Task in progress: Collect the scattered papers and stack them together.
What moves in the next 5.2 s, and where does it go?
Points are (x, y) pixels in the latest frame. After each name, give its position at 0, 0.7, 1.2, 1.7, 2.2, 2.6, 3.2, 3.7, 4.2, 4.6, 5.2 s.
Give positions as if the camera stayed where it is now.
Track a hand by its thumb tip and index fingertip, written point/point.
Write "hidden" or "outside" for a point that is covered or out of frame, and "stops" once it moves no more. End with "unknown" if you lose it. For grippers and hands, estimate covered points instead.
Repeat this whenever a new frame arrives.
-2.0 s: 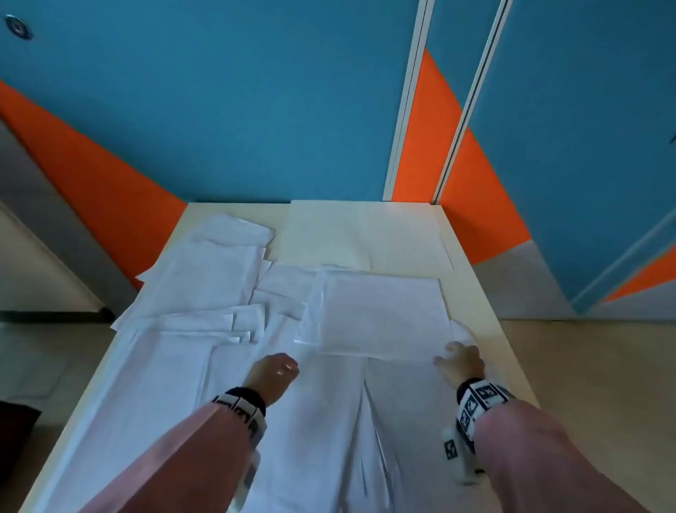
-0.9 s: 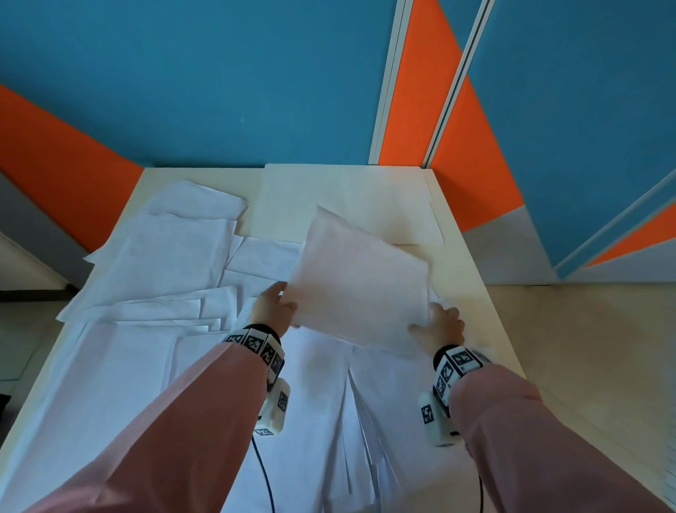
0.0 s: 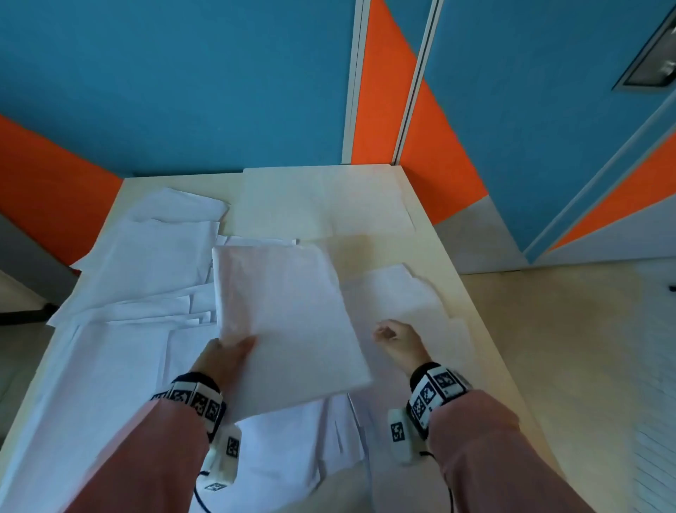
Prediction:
stack of white paper: (287, 326) (272, 337) (268, 336) (315, 336) (295, 336) (283, 342) (277, 343) (316, 372) (330, 378) (396, 342) (386, 347)
bunch of white sheets: (391, 328) (389, 348) (415, 265) hidden hidden hidden hidden hidden hidden hidden hidden
bunch of white sheets: (417, 471) (417, 471) (417, 471) (417, 471) (417, 471) (424, 421) (444, 341) (333, 385) (310, 403) hidden hidden
bunch of white sheets: (280, 450) (280, 450) (280, 450) (280, 450) (280, 450) (280, 450) (280, 450) (280, 450) (280, 450) (280, 450) (254, 382)
left hand: (255, 337)/(240, 349) (238, 350)/(220, 359) (237, 348)/(222, 358) (242, 312)/(269, 334) (246, 346)/(241, 342) (234, 352)/(227, 351) (230, 356)/(221, 354) (278, 330)/(287, 350) (298, 351)/(300, 353) (249, 389)/(188, 365) (214, 393)/(199, 391)
right hand: (373, 335)/(371, 332) (420, 350)/(439, 327) (452, 276)/(457, 262) (366, 340)/(365, 320) (396, 343)/(404, 325) (439, 400)/(485, 385) (488, 294)/(482, 296) (394, 343)/(394, 328) (390, 352)/(392, 337) (432, 341)/(429, 352) (427, 345)/(423, 339)

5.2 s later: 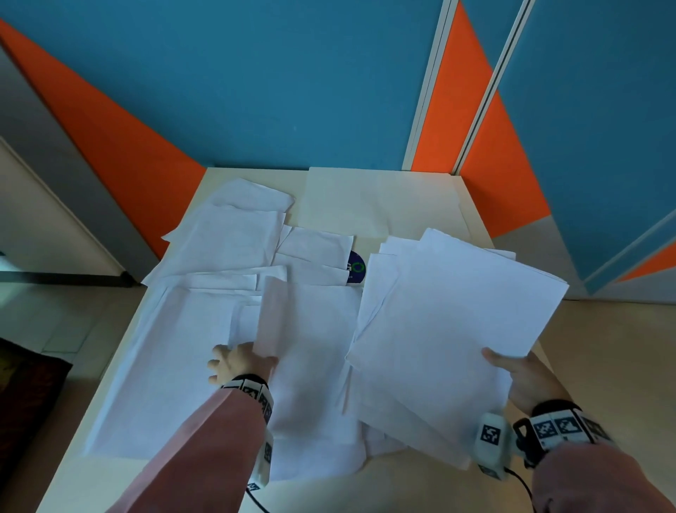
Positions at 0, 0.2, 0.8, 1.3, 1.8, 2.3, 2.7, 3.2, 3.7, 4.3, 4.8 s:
stack of white paper: (438, 344) (434, 342) (462, 332) (399, 346) (400, 347) (394, 328) (367, 326) (366, 328) (366, 321) (320, 328) (353, 313)
bunch of white sheets: (306, 360) (303, 356) (297, 278) (381, 323) hidden hidden hidden hidden hidden hidden hidden
bunch of white sheets: (169, 365) (169, 365) (169, 365) (169, 365) (169, 365) (169, 365) (203, 370) (196, 346) (212, 296) hidden hidden
left hand: (274, 362)/(260, 359) (265, 353)/(258, 336) (254, 271)/(248, 261) (334, 313)/(326, 302) (335, 323)/(322, 303) (186, 357)/(164, 341) (189, 366)/(125, 366) (159, 337)/(158, 339) (185, 291)/(190, 289) (282, 314)/(279, 298) (197, 328)/(194, 320)
right hand: (484, 345)/(476, 342) (465, 339)/(465, 335) (490, 338)/(487, 335) (451, 309)/(439, 311) (442, 343)/(441, 329) (436, 324)/(438, 318) (407, 319)/(411, 311) (405, 315)/(414, 307) (402, 304)/(408, 294) (379, 269)/(364, 283) (368, 304)/(388, 290)

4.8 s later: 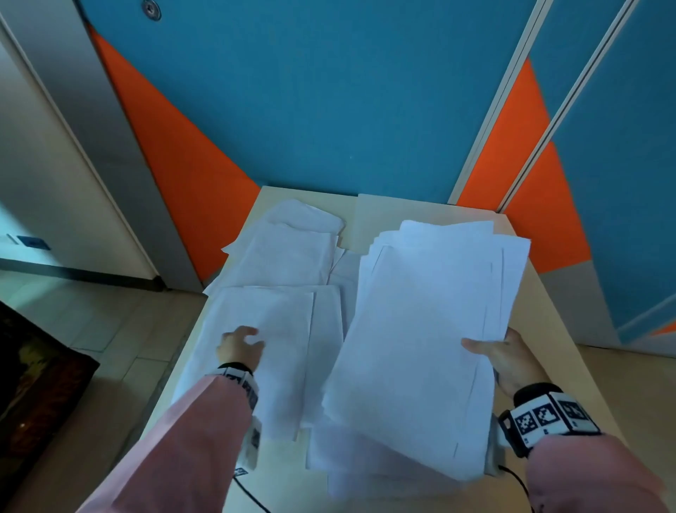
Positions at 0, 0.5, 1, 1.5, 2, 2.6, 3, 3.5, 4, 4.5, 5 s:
stack of white paper: (425, 344) (418, 345) (423, 358) (445, 362) (452, 353) (388, 355) (351, 349) (252, 338) (243, 342) (283, 331) (329, 337)
bunch of white sheets: (269, 354) (269, 357) (305, 352) (314, 361) (331, 332) hidden hidden hidden hidden hidden hidden
bunch of white sheets: (364, 465) (364, 465) (364, 465) (364, 465) (364, 465) (364, 465) (364, 465) (364, 465) (404, 387) (479, 309) hidden
left hand: (261, 342)/(256, 334) (236, 364)/(191, 363) (285, 357)/(260, 347) (273, 361)/(246, 347) (278, 315)/(271, 319) (337, 337)/(336, 330) (320, 359)/(317, 346) (216, 346)/(200, 352) (209, 355)/(191, 367) (248, 339)/(234, 342) (282, 324)/(282, 335)
right hand: (447, 337)/(458, 323) (448, 336)/(451, 321) (451, 348)/(468, 335) (484, 360)/(488, 344) (486, 352)/(488, 335) (438, 320)/(431, 328) (390, 338)/(394, 320) (410, 366)/(441, 363) (449, 377)/(443, 368) (545, 303)/(537, 296) (386, 326)/(386, 314)

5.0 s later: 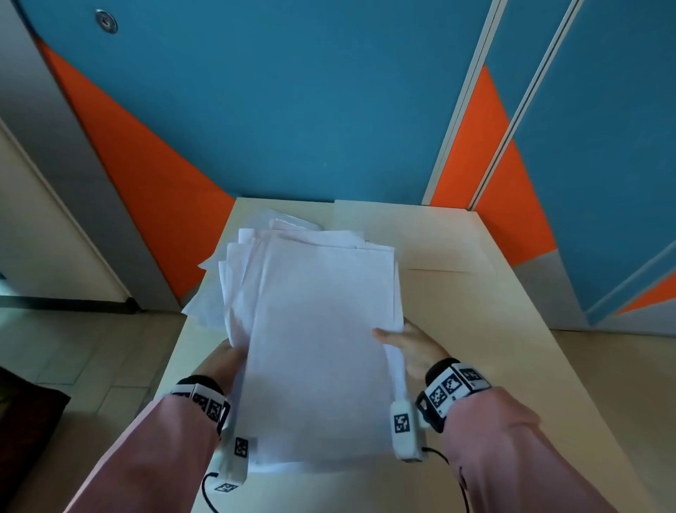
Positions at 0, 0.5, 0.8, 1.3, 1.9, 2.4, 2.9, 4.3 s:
stack of white paper: (315, 347) (261, 358) (254, 359) (243, 360) (274, 350) (342, 330) (387, 316) (402, 309)
bunch of white sheets: (355, 339) (355, 339) (355, 339) (346, 296) (430, 245) (367, 287) hidden hidden
bunch of white sheets: (209, 291) (209, 291) (209, 291) (209, 291) (209, 291) (209, 291) (209, 291) (281, 258)
left hand: (266, 339)/(266, 350) (221, 370)/(216, 365) (215, 374)/(211, 373) (209, 380)/(201, 379) (240, 359)/(231, 359) (307, 323)/(303, 326) (305, 288)/(309, 300) (236, 277)/(236, 271)
right hand: (371, 331)/(370, 318) (338, 317)/(336, 321) (360, 329)/(392, 326) (359, 325)/(364, 315) (451, 274)/(446, 276) (383, 296)/(382, 294) (419, 292)/(425, 298) (427, 289)/(438, 293)

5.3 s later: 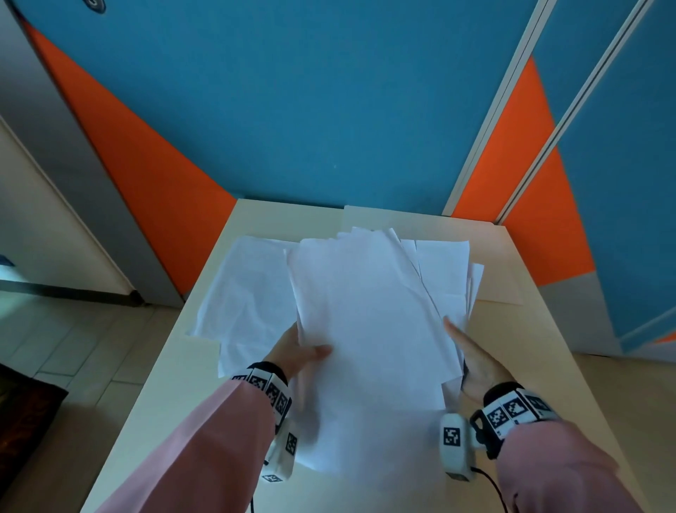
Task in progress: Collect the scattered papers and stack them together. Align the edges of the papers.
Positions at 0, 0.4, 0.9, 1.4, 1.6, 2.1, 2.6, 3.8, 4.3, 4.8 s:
stack of white paper: (380, 354) (403, 343) (416, 344) (425, 353) (420, 355) (436, 348) (381, 348) (361, 307) (367, 312) (365, 312)
bunch of white sheets: (248, 301) (248, 301) (282, 300) (277, 284) (270, 283) (294, 278) hidden hidden hidden hidden
left hand: (337, 351)/(329, 327) (246, 306)/(236, 304) (255, 333)/(229, 329) (238, 315)/(224, 317) (235, 311)/(221, 319) (261, 295)/(243, 306) (342, 364)/(331, 332) (311, 324)/(304, 274) (311, 306)/(282, 252) (312, 279)/(283, 224)
right hand: (438, 316)/(432, 326) (441, 339)/(450, 334) (454, 343)/(459, 339) (465, 348)/(477, 350) (462, 352)/(477, 348) (478, 340)/(490, 332) (450, 321)/(454, 328) (416, 335)/(425, 297) (430, 295)/(445, 263) (456, 248)/(459, 249)

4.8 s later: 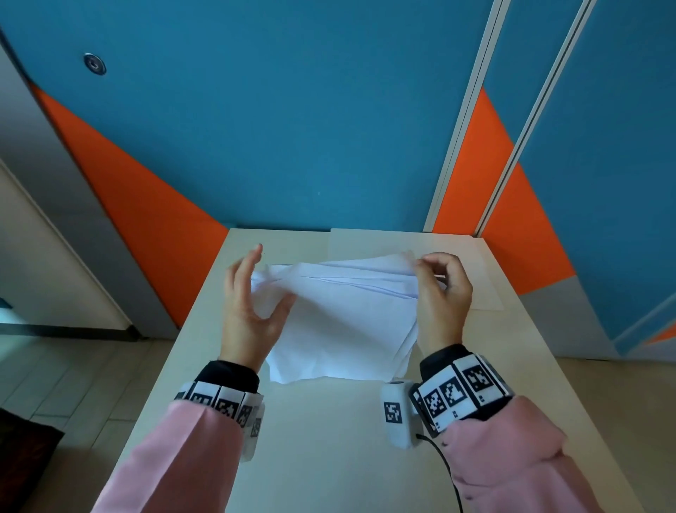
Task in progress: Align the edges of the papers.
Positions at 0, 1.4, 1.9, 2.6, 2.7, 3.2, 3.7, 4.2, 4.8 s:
stack of white paper: (340, 320) (342, 327) (320, 299) (355, 366) (351, 343) (351, 347) (346, 348) (357, 306) (359, 330)
left hand: (292, 294)/(263, 247) (303, 330)/(283, 283) (286, 304)/(281, 291) (292, 345)/(290, 320) (296, 325)/(290, 317) (298, 346)/(294, 329) (284, 336)/(281, 334) (298, 357)/(284, 340) (313, 316)/(279, 271)
right hand: (417, 258)/(419, 259) (373, 341)/(382, 319) (393, 350)/(413, 349) (419, 342)/(418, 313) (405, 327)/(416, 310) (395, 348)/(410, 335) (405, 351)/(423, 363) (416, 311)/(414, 290) (400, 315)/(414, 277)

